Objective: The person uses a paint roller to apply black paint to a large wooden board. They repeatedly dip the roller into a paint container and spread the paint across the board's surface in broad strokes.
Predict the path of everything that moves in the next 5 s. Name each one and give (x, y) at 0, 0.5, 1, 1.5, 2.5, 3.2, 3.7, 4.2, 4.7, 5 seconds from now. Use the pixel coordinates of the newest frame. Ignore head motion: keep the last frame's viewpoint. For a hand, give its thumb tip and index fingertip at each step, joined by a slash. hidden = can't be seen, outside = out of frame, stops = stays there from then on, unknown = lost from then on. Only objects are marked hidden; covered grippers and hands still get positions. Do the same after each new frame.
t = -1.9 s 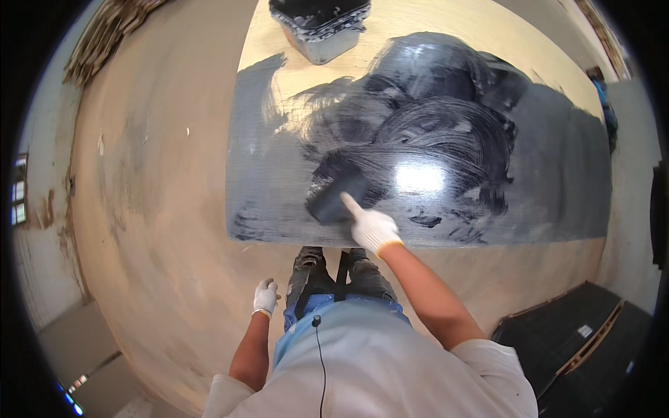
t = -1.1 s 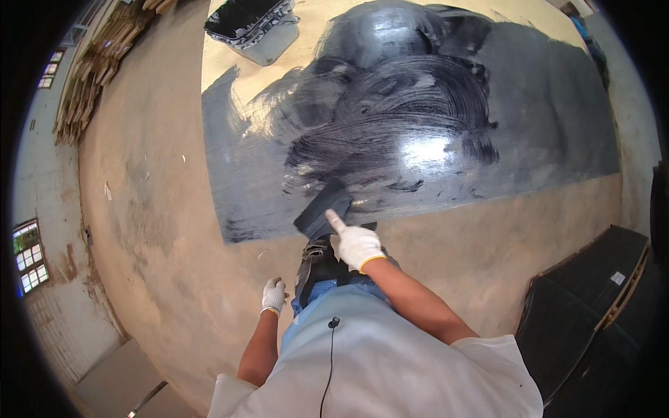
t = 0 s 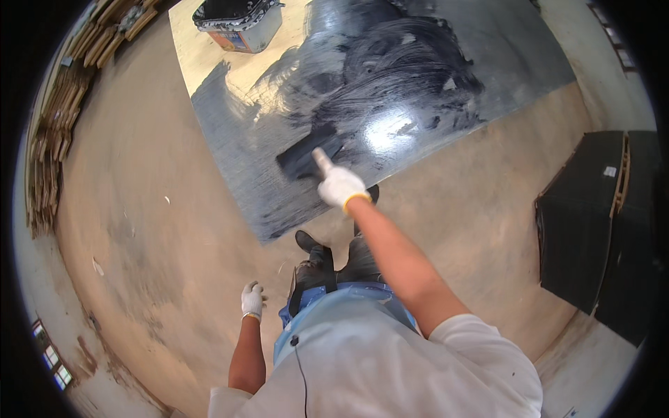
black flat paint applicator: (309, 153) (363, 193) (355, 199) (334, 181) (460, 137) (464, 105) (401, 118) (345, 101) (391, 22) (427, 51)
left hand: (259, 286)/(258, 280) (264, 285)/(264, 279) (255, 281)/(254, 276) (252, 282)/(251, 276) (274, 273)/(272, 269) (280, 274)/(277, 271) (271, 290)/(269, 287) (275, 296)/(275, 294) (275, 314)/(278, 312) (297, 320)/(300, 321)
right hand: (332, 186)/(322, 154) (367, 227)/(374, 194) (368, 230)/(369, 199) (349, 218)/(345, 189) (467, 163)/(465, 147) (473, 124)/(470, 109) (429, 141)/(411, 125) (385, 113)/(363, 101) (411, 38)/(399, 26) (450, 61)/(435, 49)

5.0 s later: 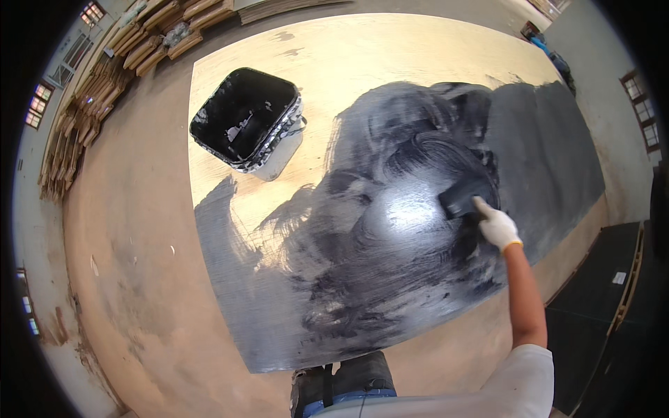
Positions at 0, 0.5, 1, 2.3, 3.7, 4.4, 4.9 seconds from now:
black flat paint applicator: (465, 198) (342, 159) (368, 176) (334, 301) (264, 283) (436, 265) (446, 138)
square paint bucket: (248, 122) (248, 122) (248, 122) (248, 122) (254, 68) (242, 57) (248, 61)
left hand: (271, 409)/(275, 409) (283, 407)/(287, 406) outside (154, 302)/(158, 297) (224, 73)/(231, 83) (207, 58)/(219, 68) (207, 57)/(225, 64)
right hand: (486, 216)/(474, 195) (385, 171)/(358, 157) (383, 202)/(372, 179) (321, 320)/(341, 304) (238, 294)/(259, 299) (427, 287)/(433, 284) (445, 161)/(449, 151)

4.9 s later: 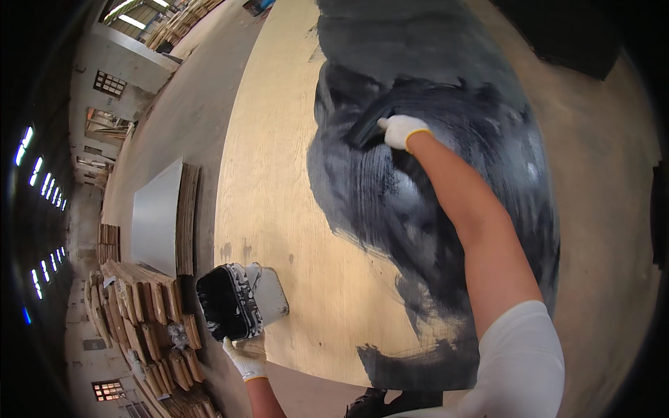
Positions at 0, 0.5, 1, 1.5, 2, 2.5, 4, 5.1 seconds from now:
black flat paint applicator: (369, 127) (390, 103) (378, 175) (325, 140) (430, 247) (364, 322) (413, 321) (428, 248)
square paint bucket: (239, 302) (240, 300) (237, 310) (233, 310) (229, 296) (222, 288) stops
left hand: (222, 339)/(236, 324) (224, 337)/(235, 323) (227, 347)/(234, 332) (229, 344)/(237, 325) (236, 318)/(245, 309) (250, 322)/(253, 313) (267, 317)/(250, 312) (270, 321)/(252, 314)
right hand: (394, 136)/(382, 127) (409, 114)/(407, 107) (402, 192)/(398, 172) (342, 140)/(341, 131) (449, 272)/(447, 245) (372, 348)/(385, 326) (425, 355)/(437, 328) (447, 282)/(449, 249)

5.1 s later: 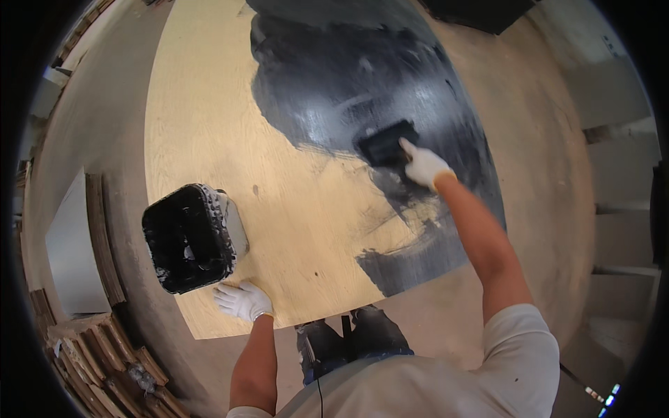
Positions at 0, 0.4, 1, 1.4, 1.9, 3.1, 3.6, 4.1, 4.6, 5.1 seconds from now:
black flat paint applicator: (389, 144) (419, 247) (399, 209) (320, 233) (200, 242) (184, 245) (191, 262) (184, 261) (191, 264) (183, 243)
right hand: (415, 167)/(406, 143) (433, 274)/(432, 245) (402, 246)/(406, 218) (350, 291)/(350, 246) (216, 242)/(221, 231) (211, 254)/(207, 236) (215, 267)/(213, 250) (218, 269)/(211, 259) (215, 279)/(210, 261) (252, 296)/(226, 247)

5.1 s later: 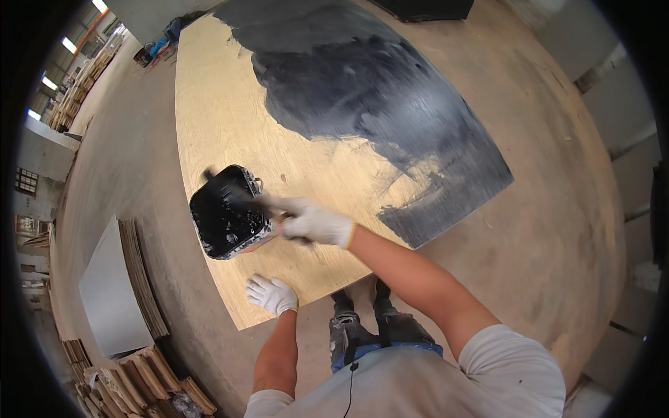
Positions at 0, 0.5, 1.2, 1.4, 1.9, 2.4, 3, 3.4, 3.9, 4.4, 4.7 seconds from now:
black flat paint applicator: (230, 194) (355, 248) (346, 234) (379, 228) (312, 280) (326, 256) (400, 192) (411, 164) (419, 214) (363, 206) (376, 195)
left hand: (272, 281)/(253, 277) (272, 283)/(254, 279) (277, 283)/(255, 279) (280, 280)/(257, 276) (219, 300)/(212, 292) (240, 309)/(228, 305) (234, 310)/(224, 310) (229, 309)/(224, 311) (230, 310)/(222, 315) (234, 313)/(225, 317) (235, 316)/(227, 320)
right hand: (288, 231)/(264, 200) (382, 270)/(369, 250) (369, 259)/(362, 234) (390, 262)/(388, 236) (330, 310)/(327, 285) (344, 282)/(340, 260) (413, 218)/(410, 194) (419, 193)/(419, 171) (419, 236)/(423, 210) (379, 232)/(379, 204) (386, 224)/(386, 196)

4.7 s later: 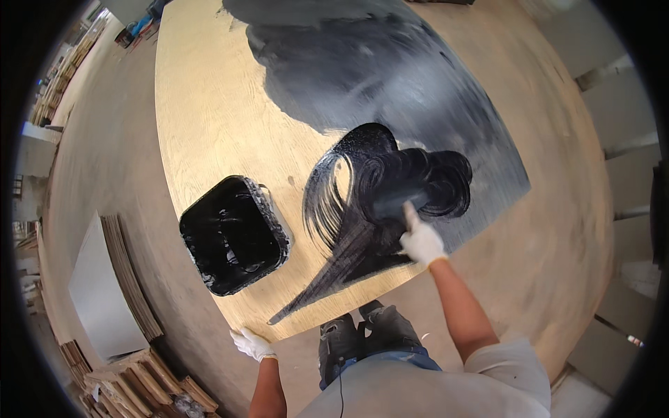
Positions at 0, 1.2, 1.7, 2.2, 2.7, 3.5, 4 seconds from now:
black flat paint applicator: (399, 202) (301, 170) (273, 143) (295, 146) (326, 190) (329, 190) (422, 222)
square paint bucket: (236, 235) (236, 235) (236, 235) (236, 235) (236, 235) (229, 228) (200, 189)
left hand: (240, 329)/(230, 331) (250, 334)/(237, 334) (253, 334)/(238, 335) (252, 330)/(235, 331) (250, 332)/(236, 331) (245, 289)/(238, 266) (203, 246)/(194, 223)
right hand: (410, 235)/(409, 202) (344, 174)/(319, 157) (309, 142)/(286, 131) (329, 146)/(300, 141) (358, 208)/(338, 185) (353, 222)/(342, 192) (437, 246)/(435, 225)

